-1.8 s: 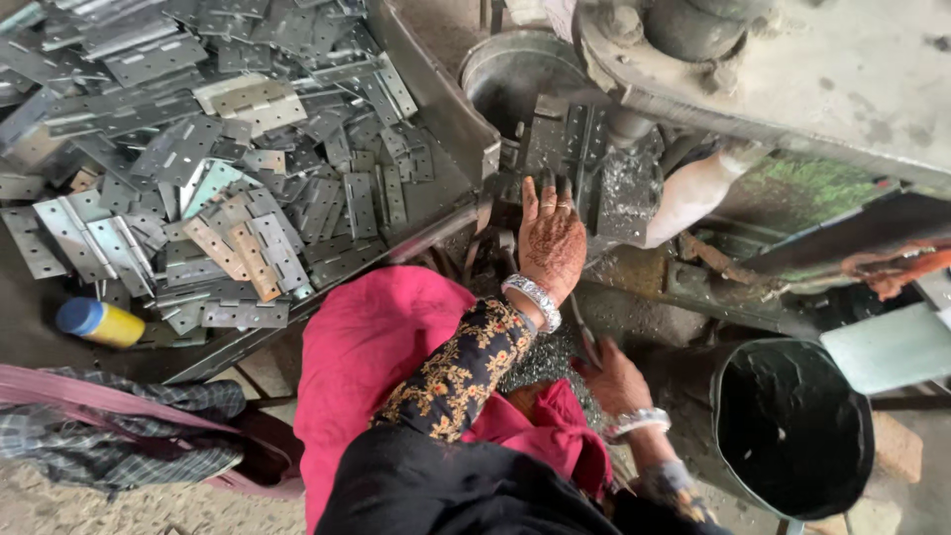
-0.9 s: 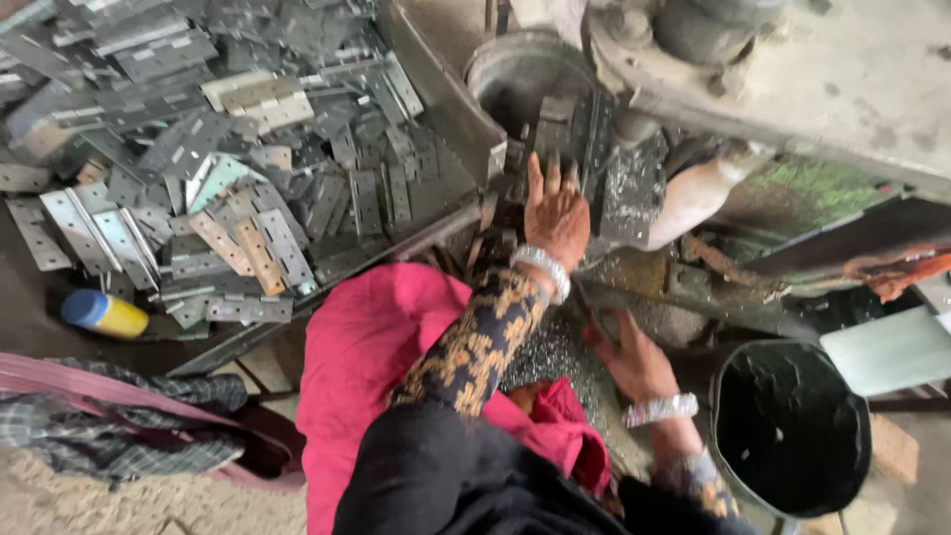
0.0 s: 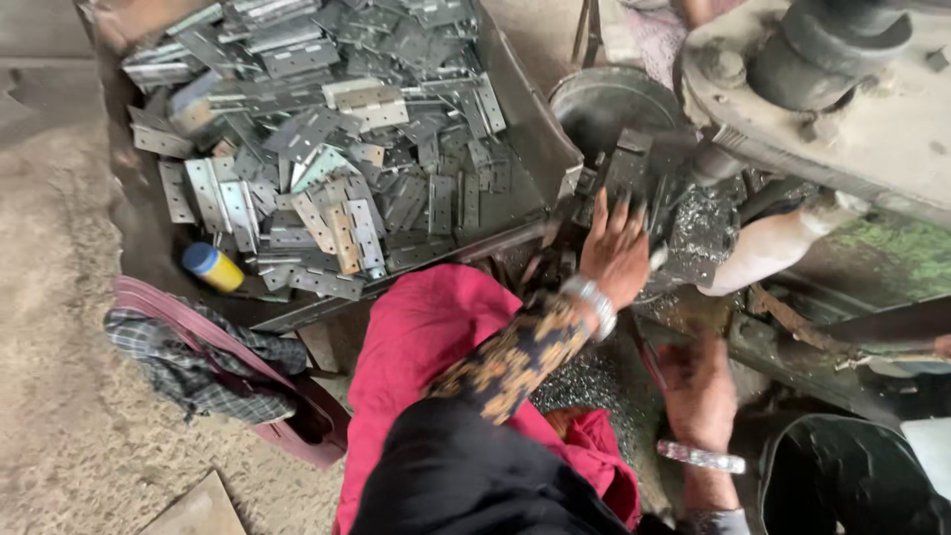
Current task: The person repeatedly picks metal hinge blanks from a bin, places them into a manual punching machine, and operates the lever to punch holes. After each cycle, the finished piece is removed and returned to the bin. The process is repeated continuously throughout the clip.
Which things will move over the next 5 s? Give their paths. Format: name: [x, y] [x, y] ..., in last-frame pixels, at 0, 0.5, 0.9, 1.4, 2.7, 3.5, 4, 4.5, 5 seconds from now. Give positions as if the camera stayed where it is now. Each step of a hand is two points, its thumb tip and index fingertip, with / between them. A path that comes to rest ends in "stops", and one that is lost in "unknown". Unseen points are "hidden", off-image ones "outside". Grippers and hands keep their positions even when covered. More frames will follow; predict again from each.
metal machine lever: [648, 357] [655, 363] [677, 342] [640, 379] [634, 375] [647, 363] [647, 363] [647, 363] [677, 354]
steel hinge: [657, 201] [666, 211] [648, 228] [656, 221] [662, 191] hidden hidden hidden hidden
steel hinge: [441, 205] [441, 205] [441, 205] [441, 205] [441, 205] [440, 184] [704, 299] [690, 319] [661, 195]
left hand: [658, 253]/[643, 218] [675, 255]/[674, 238] [657, 274]/[632, 242] [646, 262]/[634, 240] [642, 224]/[640, 198] [453, 189]/[445, 181] [691, 319]/[697, 307] [656, 317]/[656, 303] [648, 280]/[630, 256]
right hand: [660, 351]/[690, 334] [671, 336]/[709, 314] [666, 349]/[701, 317] [616, 393]/[647, 384] [624, 393]/[648, 379] [667, 334]/[687, 316] [671, 344]/[711, 307] [702, 351]/[711, 319] [663, 345]/[684, 331]

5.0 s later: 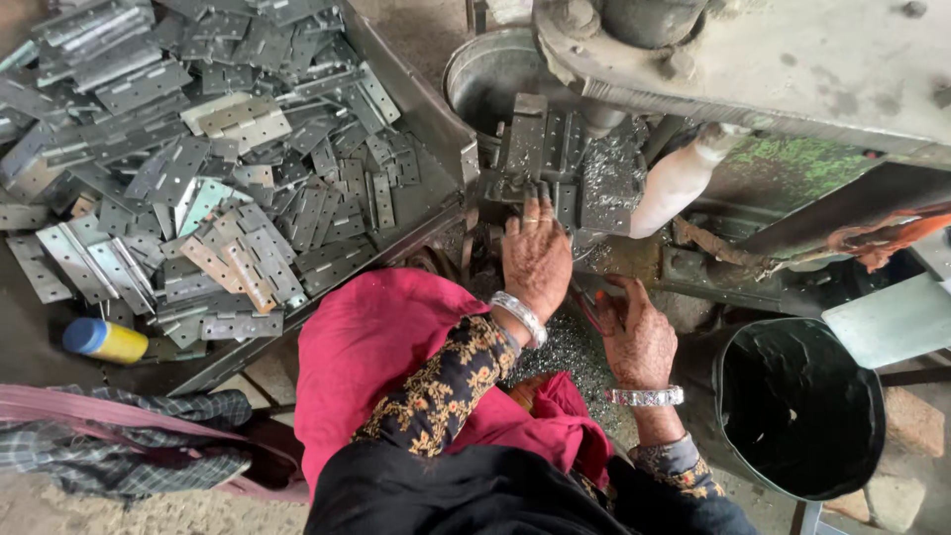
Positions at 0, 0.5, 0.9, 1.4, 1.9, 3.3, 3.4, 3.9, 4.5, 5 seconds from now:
metal machine lever: [587, 309] [580, 334] [573, 336] [577, 333] [575, 331] [579, 295] [578, 295] [580, 296] [586, 302] [584, 311]
steel hinge: [562, 149] [563, 131] [562, 126] [562, 128] [563, 144] [566, 206] [570, 211] [556, 189] [560, 160] [561, 167]
left hand: [570, 235]/[549, 215] [573, 214]/[552, 195] [563, 218]/[551, 203] [564, 202]/[554, 182] [561, 190]/[555, 172] [570, 231]/[547, 233] [571, 246]/[548, 241] [567, 242]/[558, 217] [568, 205]/[551, 181] [567, 205]/[552, 187]
right hand: [595, 295]/[611, 276] [567, 345]/[594, 337] [569, 342]/[592, 325] [568, 346]/[594, 328] [563, 347]/[590, 334] [598, 287]/[618, 260] [598, 288]/[614, 259] [595, 288]/[612, 261] [589, 305]/[610, 278] [586, 335]/[603, 317]

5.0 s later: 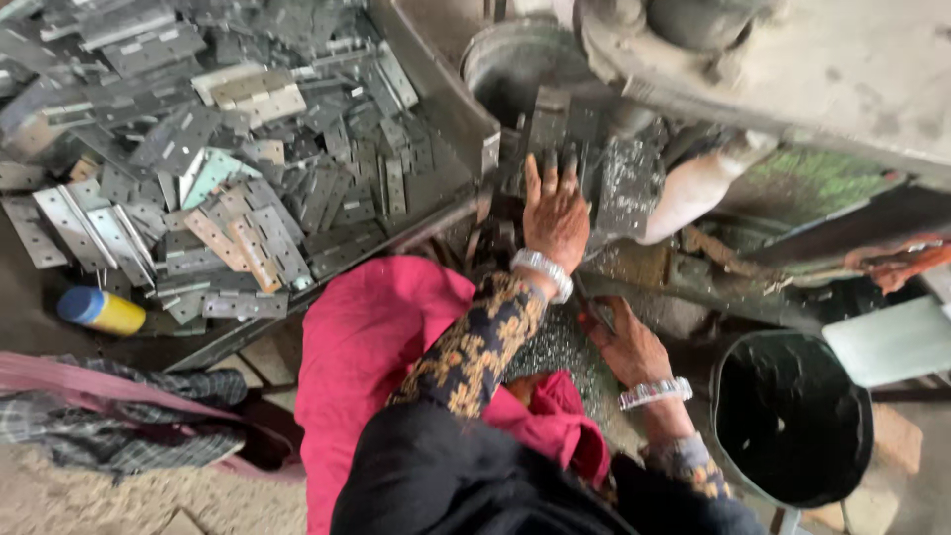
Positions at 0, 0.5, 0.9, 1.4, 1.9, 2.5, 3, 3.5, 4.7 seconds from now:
metal machine lever: [590, 312] [589, 324] [590, 320] [584, 336] [591, 295] [591, 295] [591, 295] [593, 301] [587, 341]
steel hinge: [581, 166] [587, 145] [587, 145] [589, 135] hidden hidden hidden hidden hidden
steel hinge: [392, 186] [392, 186] [392, 186] [392, 186] [397, 164] [386, 153] [411, 147] [370, 147] [589, 134]
left hand: [584, 205]/[569, 186] [582, 189]/[572, 166] [578, 201]/[569, 180] [586, 184]/[575, 177] [430, 168]/[412, 159] [394, 161]/[379, 150] [411, 166]/[391, 150] [392, 175]/[390, 154] [581, 217]/[564, 189]
right hand: [590, 336]/[607, 319] [585, 332]/[606, 325] [582, 330]/[601, 319] [578, 344]/[605, 326] [633, 303]/[647, 258] [616, 274]/[638, 252] [613, 276]/[640, 255] [612, 292]/[632, 264] [573, 350]/[599, 330]

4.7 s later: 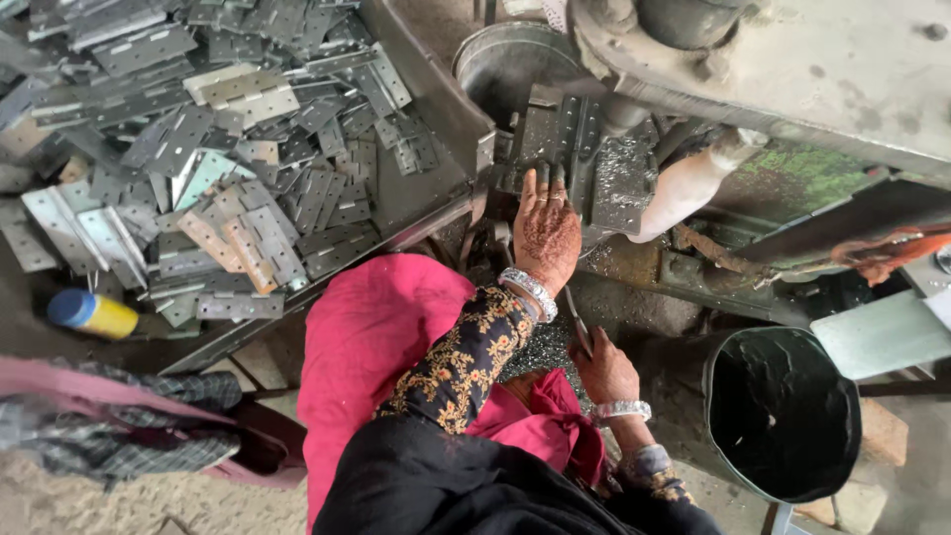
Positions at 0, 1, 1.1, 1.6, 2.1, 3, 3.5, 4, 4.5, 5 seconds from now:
metal machine lever: [582, 336] [581, 308] [589, 305] [588, 301] [598, 308] [592, 313] [592, 312] [582, 336] [586, 326] [580, 325]
steel hinge: [582, 131] [581, 130] [580, 136] [576, 185] [586, 185] [575, 177] [579, 167] [580, 142] [580, 136] [574, 127]
left hand: [576, 213]/[558, 185] [571, 186]/[564, 165] [576, 176]/[567, 158] [561, 226]/[560, 190] [596, 205]/[581, 190] [571, 215]/[562, 190] [574, 199]/[564, 181] [576, 189]/[564, 171] [577, 179]/[568, 158] [575, 178]/[569, 160]
right hand: [569, 345]/[594, 325] [576, 340]/[581, 310] [587, 329]/[603, 308] [600, 290]/[630, 270] [605, 294]/[627, 263] [582, 330]/[605, 310] [582, 329]/[607, 305] [573, 335]/[597, 320] [572, 333]/[597, 312] [565, 344]/[589, 331]

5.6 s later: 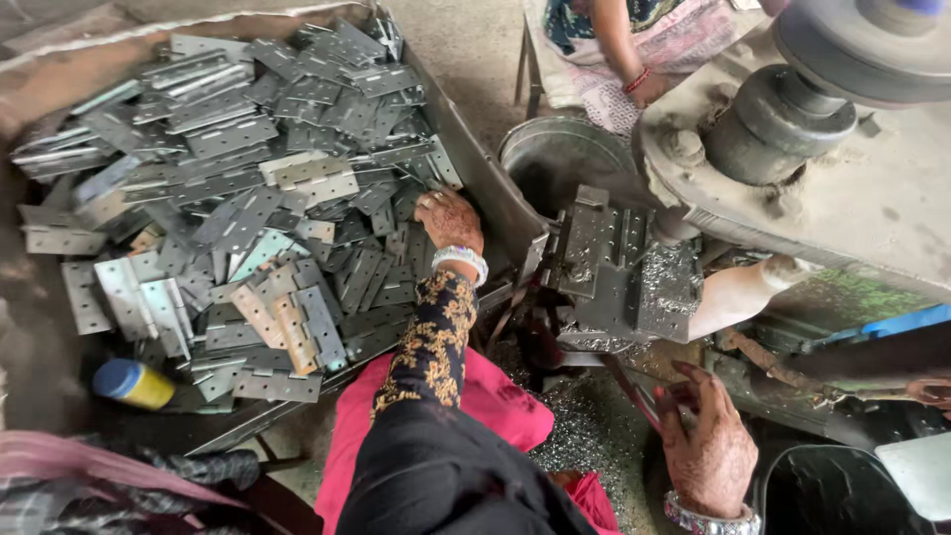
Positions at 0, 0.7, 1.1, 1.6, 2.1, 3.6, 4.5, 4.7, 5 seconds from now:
metal machine lever: [633, 394] [634, 396] [645, 413] [637, 412] [642, 412] [622, 421] [622, 447] [623, 436] [641, 417]
steel hinge: hidden [461, 244] [504, 278] [593, 296] [617, 307] [631, 243] [629, 238] [630, 241] [615, 327]
left hand: [472, 211]/[435, 191] [477, 264]/[470, 253] [490, 282]/[486, 272] [590, 321]/[606, 297] [635, 338]/[608, 314] [620, 299]/[611, 279] [622, 281]/[614, 260] [620, 284]/[613, 265] [594, 349]/[602, 328]
right hand: [660, 389]/[686, 367] [658, 404]/[682, 372] [664, 410]/[690, 377] [654, 410]/[678, 388] [650, 411]/[672, 394] [622, 440]/[644, 418] [608, 459]/[644, 436] [613, 453]/[643, 429] [662, 413]/[694, 382]

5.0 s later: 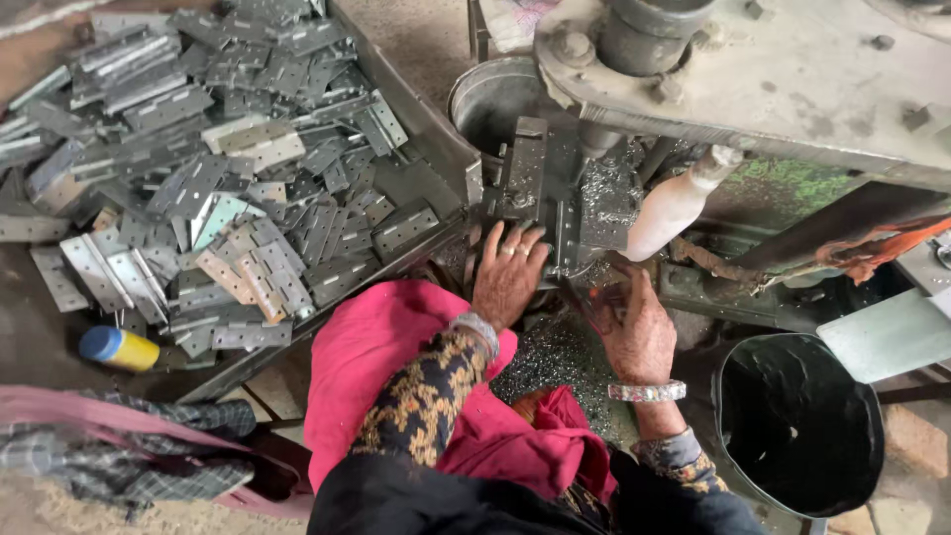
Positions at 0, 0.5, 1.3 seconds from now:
steel hinge: [556, 235] [561, 213] [566, 176]
left hand: [540, 258]/[545, 238] [571, 229]/[554, 210] [570, 218]/[552, 202]
right hand: [598, 300]/[624, 269] [589, 302]/[610, 275] [582, 332]/[604, 316]

